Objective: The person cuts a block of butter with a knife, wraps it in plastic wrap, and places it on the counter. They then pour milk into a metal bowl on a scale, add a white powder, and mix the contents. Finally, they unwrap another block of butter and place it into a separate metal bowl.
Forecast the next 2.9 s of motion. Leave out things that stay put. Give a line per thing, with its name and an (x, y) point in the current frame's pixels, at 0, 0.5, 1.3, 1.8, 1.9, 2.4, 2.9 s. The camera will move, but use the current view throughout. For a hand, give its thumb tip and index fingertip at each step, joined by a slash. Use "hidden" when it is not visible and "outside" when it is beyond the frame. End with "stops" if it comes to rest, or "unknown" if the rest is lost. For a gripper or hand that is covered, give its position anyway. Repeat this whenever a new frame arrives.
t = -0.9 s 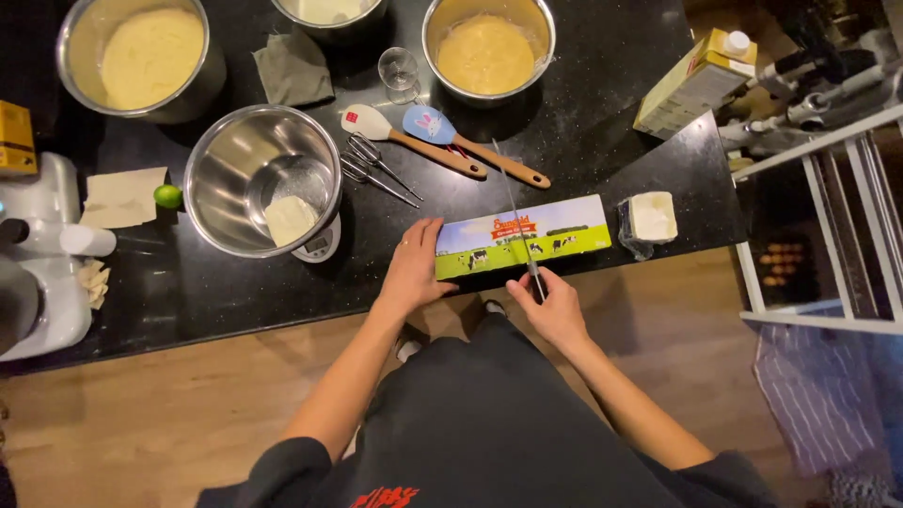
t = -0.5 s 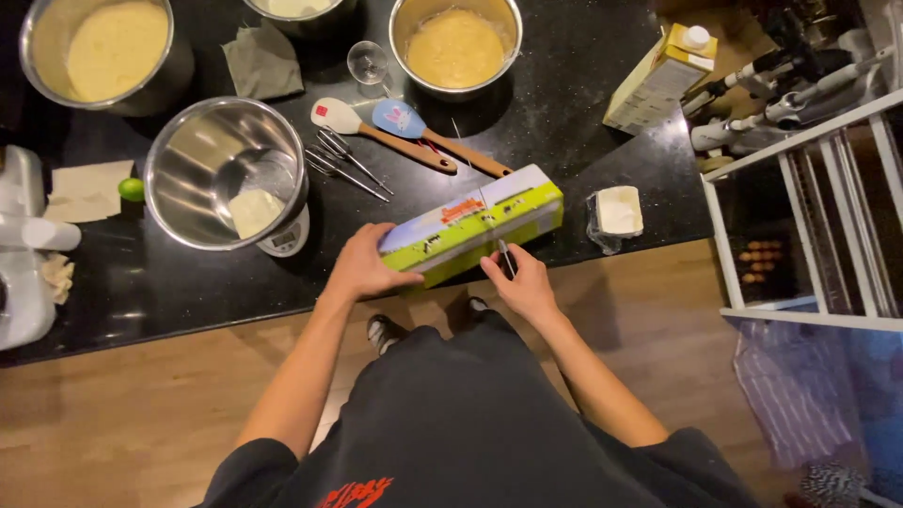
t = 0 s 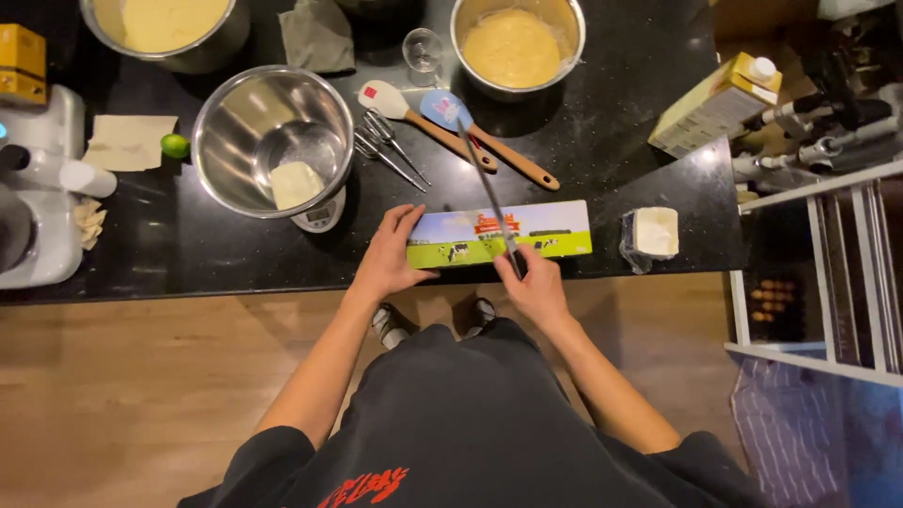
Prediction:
long knife with black handle: (494, 202) (462, 160) (470, 152) (478, 161) (480, 158) (535, 260) (524, 233)
left hand: (438, 279)/(423, 209) (440, 264)/(439, 243) (442, 246)/(428, 213) (449, 241)/(425, 214) (449, 240)/(425, 213) (441, 277)/(409, 210) (438, 276)/(416, 215)
right hand: (495, 259)/(507, 263) (461, 223)/(477, 220) (462, 220)/(481, 218) (473, 205)/(485, 219) (476, 201)/(483, 219) (581, 275)/(583, 268) (556, 235)/(578, 231)

